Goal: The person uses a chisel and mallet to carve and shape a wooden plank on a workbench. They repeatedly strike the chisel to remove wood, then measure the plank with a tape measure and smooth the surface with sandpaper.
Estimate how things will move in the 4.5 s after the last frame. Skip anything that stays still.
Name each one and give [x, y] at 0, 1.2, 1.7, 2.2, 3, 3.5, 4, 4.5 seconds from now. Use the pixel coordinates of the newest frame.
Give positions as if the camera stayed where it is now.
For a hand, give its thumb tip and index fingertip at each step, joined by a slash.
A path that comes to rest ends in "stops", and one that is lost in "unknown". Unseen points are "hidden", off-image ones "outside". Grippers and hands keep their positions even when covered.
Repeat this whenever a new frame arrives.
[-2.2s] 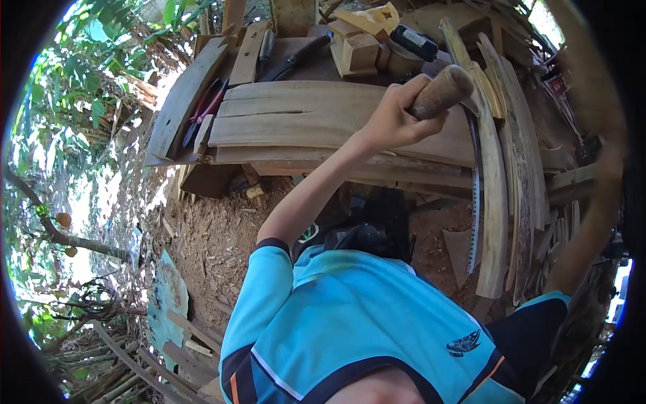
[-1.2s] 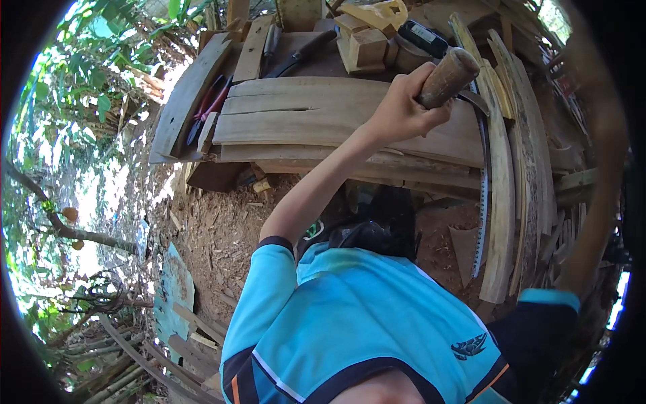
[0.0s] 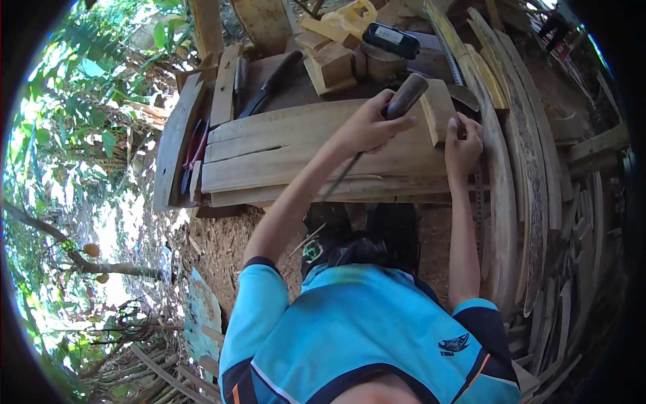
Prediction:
wooden-handled chisel: [392, 111] [318, 124] [318, 127] [317, 132] [318, 103] [318, 103] hidden hidden
broad-tipped machete with dark handle: [266, 87] [245, 57] [389, 155] [462, 195] [461, 176] [487, 157] [492, 123] [476, 106]
wide cracked wooden plank: [325, 141] [325, 141] [325, 141] [325, 141] [336, 146] [338, 131] [335, 116] [330, 120]
left hand: [412, 123]/[403, 112] [251, 63]/[234, 56] [379, 157]/[393, 126] [313, 157]/[300, 125] [281, 196]/[294, 165] [267, 155]/[266, 146] [279, 127]/[249, 119] [281, 127]/[247, 121]
right hand: [454, 121]/[460, 114] [455, 120]/[458, 114] [472, 178]/[469, 150] [526, 202]/[514, 204] [530, 169]/[517, 167] [553, 159]/[540, 158] [569, 120]/[555, 128] [544, 104]/[544, 118]

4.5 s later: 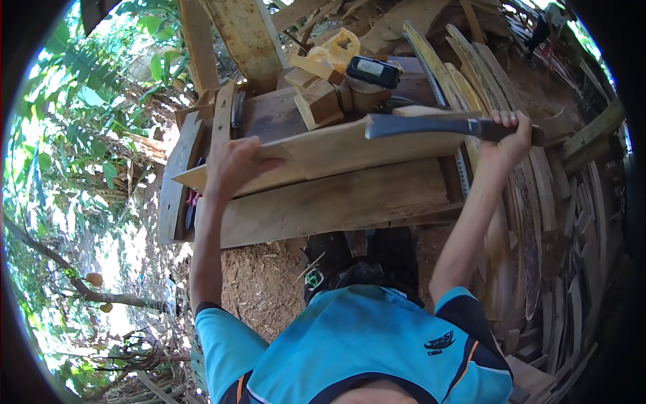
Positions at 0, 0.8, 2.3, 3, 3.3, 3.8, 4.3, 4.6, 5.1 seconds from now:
broad-tipped machete with dark handle: [456, 126] [453, 125] [428, 89] [429, 93] [434, 87] [472, 139] [443, 170] [419, 161] [423, 160]
wide cracked wooden plank: [321, 155] [320, 151] [316, 140] [314, 143] [317, 138] [357, 147] [347, 180] [331, 186] [331, 186]
left hand: [276, 163]/[245, 159] [279, 163]/[248, 160] [269, 158]/[240, 151] [269, 159]/[241, 152] [270, 155]/[245, 148] [355, 159]/[352, 145] [366, 230]/[375, 201] [370, 225]/[374, 203] [369, 244]/[376, 221]
right hand: [522, 112]/[524, 126] [514, 111]/[515, 124] [487, 53]/[493, 68] [495, 74]/[501, 78] [498, 52]/[504, 61] [506, 119]/[509, 134] [473, 166]/[480, 174] [460, 160]/[467, 168] [464, 158]/[468, 165]

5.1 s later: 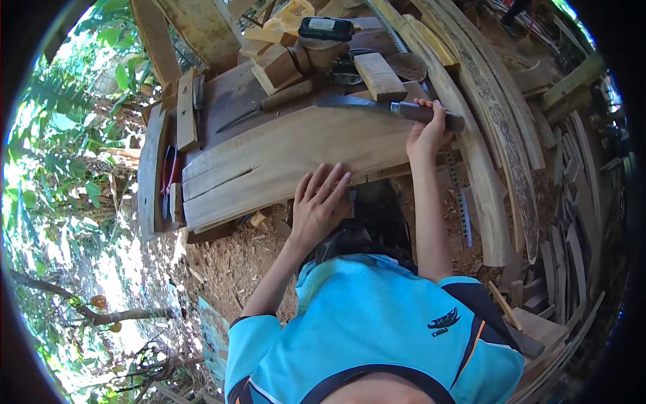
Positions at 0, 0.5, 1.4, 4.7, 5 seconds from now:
broad-tipped machete with dark handle: [392, 108] [391, 106] [412, 83] [252, 2] [262, 36]
wide cracked wooden plank: [303, 154] [303, 154] [303, 154] [288, 100] [292, 95]
left hand: [348, 201]/[351, 175] [340, 188]/[339, 168] [316, 189]/[306, 159] [295, 95]/[269, 83] [301, 92]/[274, 80]
right hand: [435, 101]/[440, 107] [435, 100]/[440, 106] [455, 60]/[461, 61] outside outside

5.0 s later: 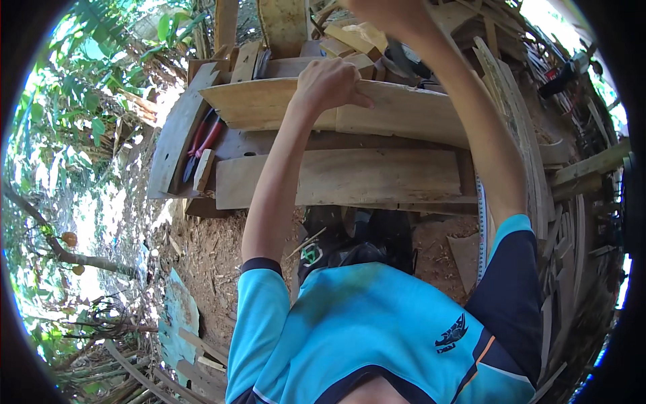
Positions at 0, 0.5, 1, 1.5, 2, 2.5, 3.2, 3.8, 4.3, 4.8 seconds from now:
broad-tipped machete with dark handle: [402, 56] [399, 38] [502, 89] [497, 194] [490, 193] [491, 194] [492, 187] [486, 183] [446, 187] [513, 189]
wide cracked wooden plank: [343, 107] [341, 109] [354, 126] [357, 154] [354, 147] [361, 147] [353, 148] [350, 145] [360, 151] [350, 153]
left hand: [369, 109]/[346, 88] [366, 109]/[343, 90] [366, 131]/[348, 118] [340, 172]/[344, 156] [330, 162]/[332, 155] [342, 158]/[341, 158] [345, 161]/[337, 159] [351, 159]/[339, 154] [352, 167]/[349, 165] [344, 169]/[336, 161]
right hand: outside outside [542, 72]/[536, 67] [535, 199]/[530, 204] [524, 195]/[520, 202] [516, 197]/[514, 204] [524, 189]/[518, 197] [523, 191]/[520, 198] [472, 167]/[475, 173] [546, 203]/[539, 209]

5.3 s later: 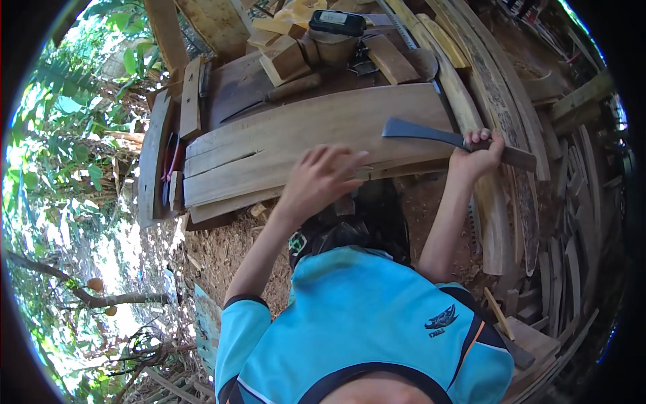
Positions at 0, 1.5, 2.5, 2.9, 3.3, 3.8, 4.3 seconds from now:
wooden-handled chisel: [275, 94] [275, 94] [275, 94] [275, 94] [277, 88] [280, 80] [285, 70]
wooden block mallet: [391, 60] [391, 60] [391, 60] [391, 60] [391, 57] [427, 48] [430, 84]
broad-tipped machete with dark handle: [456, 140] [420, 102] [401, 90] [318, 97] [301, 91] stops
left hand: [356, 184]/[360, 156] [367, 169]/[356, 175] [371, 168]/[369, 154] [364, 170]/[364, 165] [366, 175]/[369, 168] [291, 86]/[282, 79] [292, 77]/[282, 58]
right hand: [498, 129]/[493, 136] [452, 91]/[458, 98] [430, 78]/[437, 83] [353, 81]/[346, 91] [389, 64]/[404, 50] [427, 65]/[435, 58] [425, 84]/[434, 86]

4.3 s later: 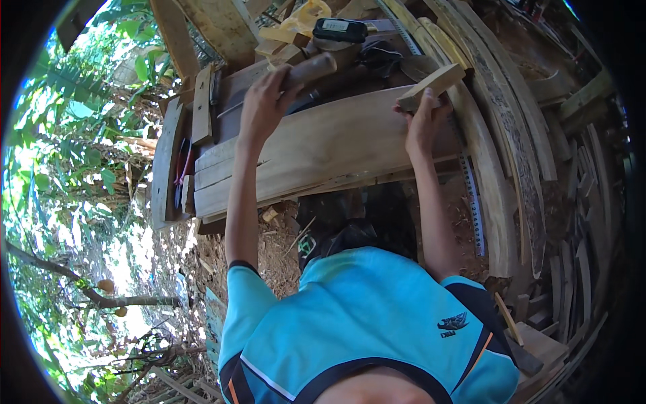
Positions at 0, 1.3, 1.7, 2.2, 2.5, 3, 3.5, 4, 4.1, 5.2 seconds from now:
wooden-handled chisel: [291, 79] [331, 107] [341, 107] [342, 103] [344, 98] [348, 100] [373, 168] [365, 172] [366, 172] [310, 99]
wooden block mallet: [431, 87] [387, 51] [428, 12] [433, 22] [435, 26] [438, 32] [399, 90] [394, 98] stops
left hand: [298, 85]/[288, 67] [342, 115]/[338, 96] [359, 120]/[347, 107] [360, 113]/[349, 107] [364, 106]/[355, 104] [371, 118]/[360, 107] [365, 184]/[359, 165] [351, 175]/[356, 166] [350, 175]/[356, 165] [299, 94]/[325, 91]
right hand: [427, 87]/[437, 89] [409, 74]/[401, 34] [393, 16]/outside outside outside [439, 28]/[448, 7] [407, 104]/[418, 94] [401, 99]/[405, 92] stops

